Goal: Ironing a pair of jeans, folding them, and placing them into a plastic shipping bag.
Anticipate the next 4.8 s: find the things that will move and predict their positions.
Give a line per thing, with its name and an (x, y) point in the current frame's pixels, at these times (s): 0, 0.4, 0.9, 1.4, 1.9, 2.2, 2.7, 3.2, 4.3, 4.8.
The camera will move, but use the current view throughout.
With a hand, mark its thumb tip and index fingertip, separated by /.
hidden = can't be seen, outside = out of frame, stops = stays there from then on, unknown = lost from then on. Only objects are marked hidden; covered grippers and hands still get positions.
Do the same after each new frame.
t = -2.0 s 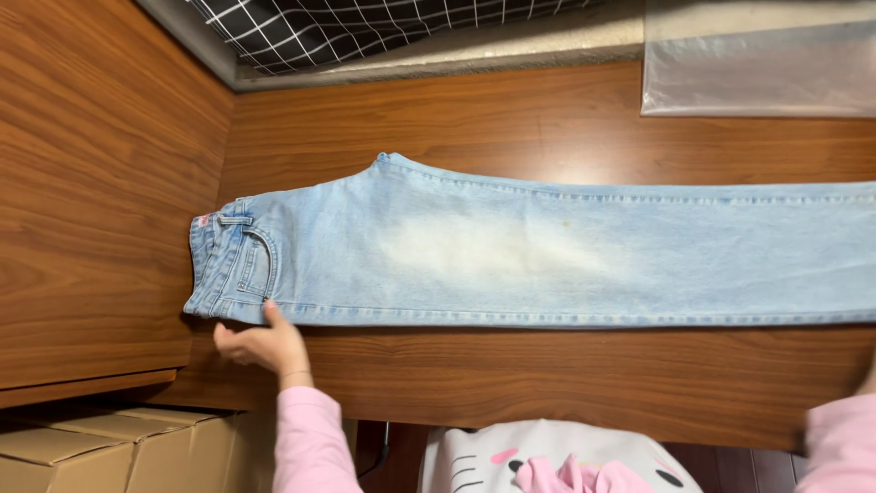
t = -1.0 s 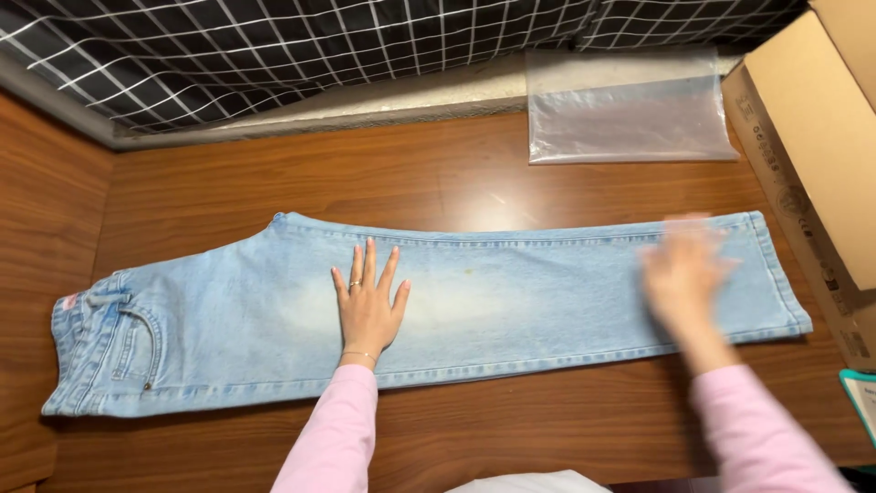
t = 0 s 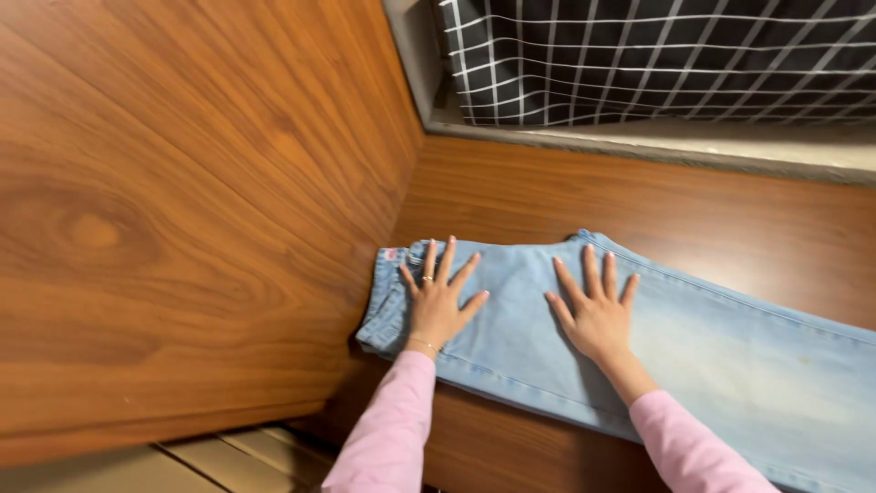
teal and white iron: outside outside outside outside outside outside outside outside (421, 345) (619, 410)
left hand: (486, 296)/(479, 257) (486, 291)/(478, 254) (523, 340)/(510, 296) (698, 353)/(689, 310) (720, 388)/(705, 338) outside outside outside (431, 376)/(414, 356) (571, 354)/(558, 315)
right hand: (550, 296)/(557, 260) (553, 290)/(563, 256) (692, 336)/(712, 305) (763, 388)/(795, 351) outside outside outside outside (419, 301)/(436, 296) (586, 348)/(599, 365)

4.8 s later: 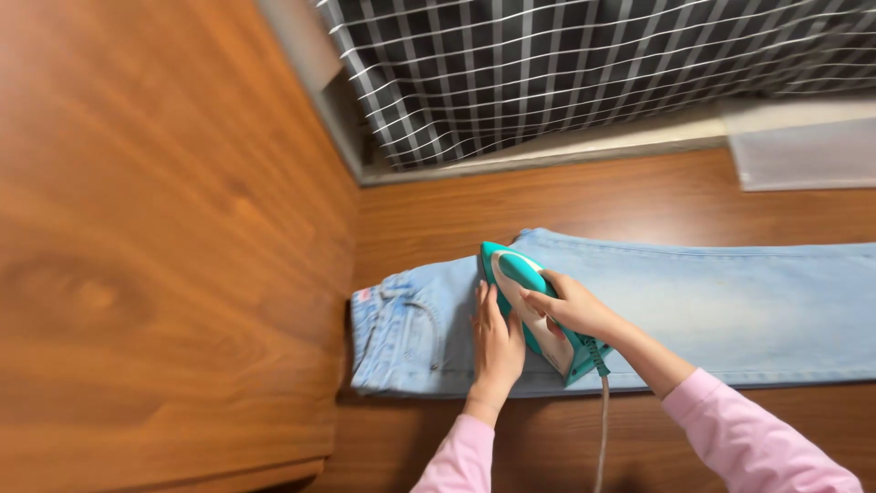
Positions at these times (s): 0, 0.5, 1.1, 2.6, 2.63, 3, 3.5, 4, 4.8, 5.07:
teal and white iron: (539, 312) (682, 313) outside outside outside (758, 304) (568, 311) (437, 348) (371, 371) (404, 399)
left hand: (515, 313)/(494, 286) (595, 288)/(564, 267) (594, 295)/(565, 270) outside outside (781, 320)/(764, 311) (586, 319)/(575, 316) (455, 349)/(457, 339) (365, 443)/(369, 425) (377, 435)/(384, 417)
right hand: (520, 297)/(534, 309) (667, 286)/(673, 299) outside outside outside (814, 268)/(796, 263) (668, 285)/(674, 264) (666, 281)/(675, 261) (357, 353)/(351, 313) (401, 382)/(393, 339)

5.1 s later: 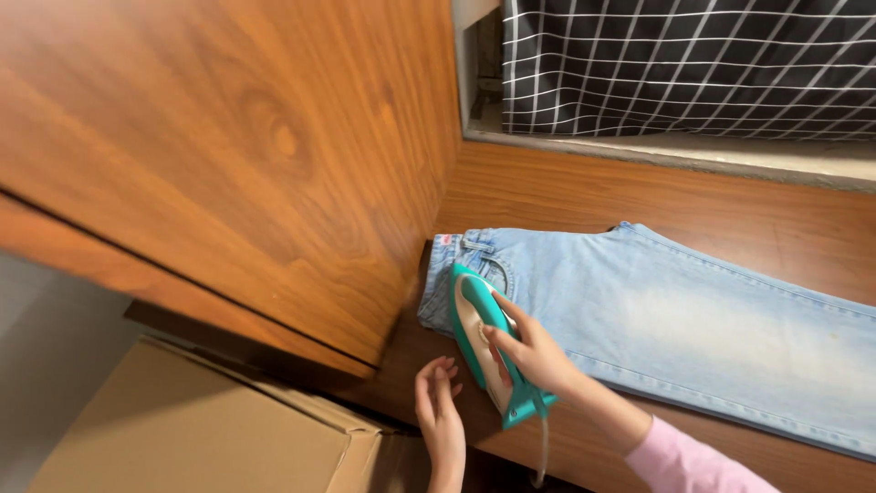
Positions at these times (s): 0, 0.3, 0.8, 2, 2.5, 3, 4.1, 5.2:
teal and white iron: (493, 345) (602, 369) (813, 442) outside outside outside (476, 348) outside
left hand: (442, 374)/(449, 361) (553, 348)/(555, 338) (735, 365)/(735, 342) outside outside outside (493, 359)/(496, 342) outside
right hand: (489, 331)/(487, 292) (616, 356)/(625, 319) outside outside outside outside unknown

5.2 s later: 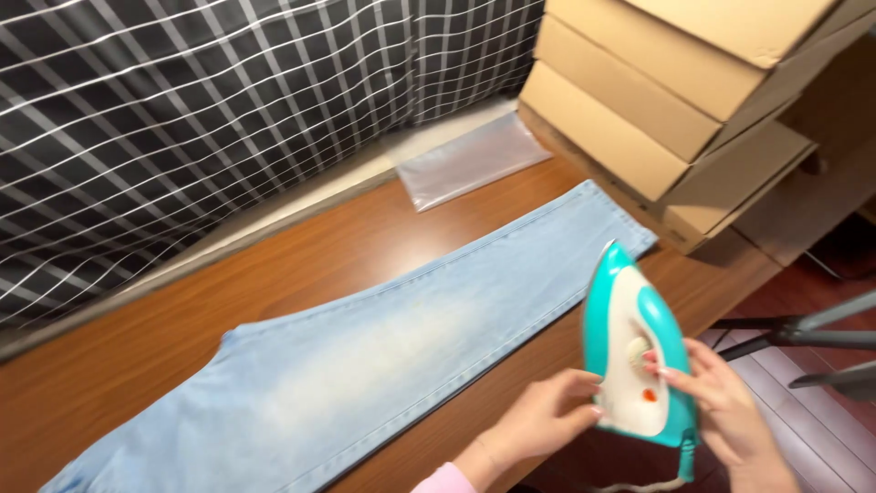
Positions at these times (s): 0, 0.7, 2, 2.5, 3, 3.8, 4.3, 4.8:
light blue jeans: (397, 353) (397, 353) (422, 350) (336, 284) (403, 355) (391, 394) (430, 362) (396, 365)
teal and white iron: (637, 349) (778, 267) hidden hidden hidden (662, 243) stops
left hand: (595, 414)/(593, 385) (515, 346)/(516, 335) (171, 445)/(151, 431) outside outside (167, 449)/(131, 436) outside (119, 477)/(89, 469)
right hand: (667, 379)/(664, 343) (765, 330)/(795, 290) unknown

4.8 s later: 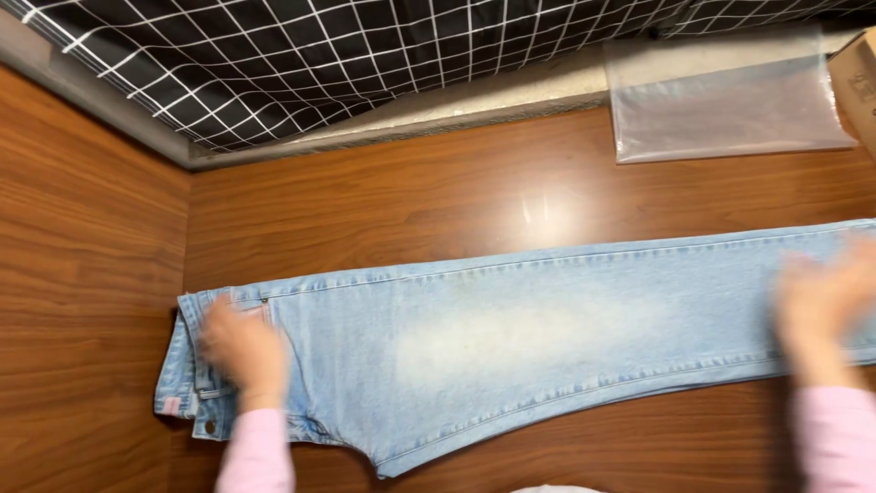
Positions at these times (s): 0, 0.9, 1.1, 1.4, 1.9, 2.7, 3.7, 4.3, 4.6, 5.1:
teal and white iron: outside outside outside hidden hidden hidden outside outside (734, 405) outside
left hand: (262, 316)/(243, 299) (497, 300)/(483, 262) (497, 300)/(481, 262) (522, 326)/(506, 286) (303, 322)/(272, 289) (461, 407)/(441, 362) (604, 315)/(581, 274) (569, 306)/(564, 284) (436, 329)/(434, 312) (294, 403)/(254, 387)
right hand: (753, 258)/(777, 223) (751, 285)/(785, 247) (746, 312)/(763, 285) (709, 300)/(740, 271) (594, 309)/(618, 282) (511, 362)/(519, 327) outside outside (702, 295)/(693, 300) (229, 367)/(253, 368)

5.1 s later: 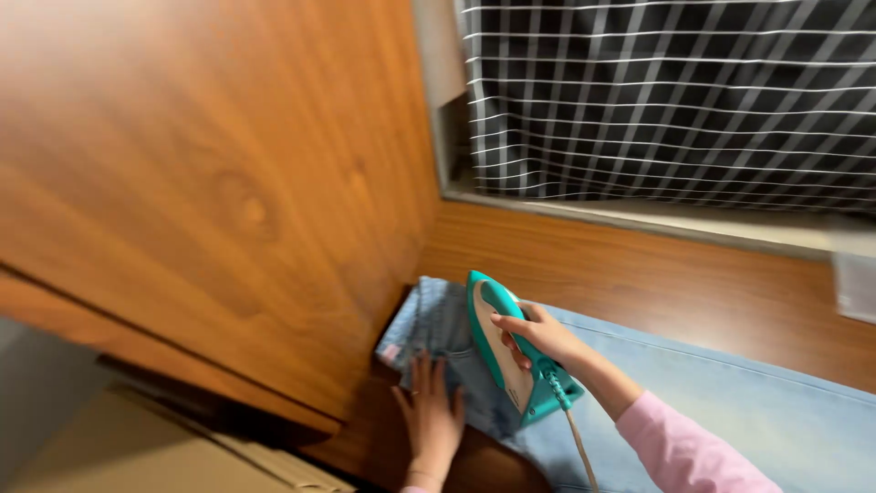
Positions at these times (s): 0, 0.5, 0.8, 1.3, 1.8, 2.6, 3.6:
teal and white iron: (516, 346) (483, 341) (576, 372) (827, 477) outside outside (776, 447)
left hand: (461, 393)/(439, 362) (456, 391)/(433, 361) (511, 395)/(491, 346) (678, 413)/(654, 366) (673, 401)/(650, 363) outside (792, 481)/(784, 465)
right hand: (495, 319)/(503, 331) (461, 308)/(470, 322) (563, 339)/(569, 356) (830, 444)/(825, 466) outside outside (801, 454)/(800, 437)

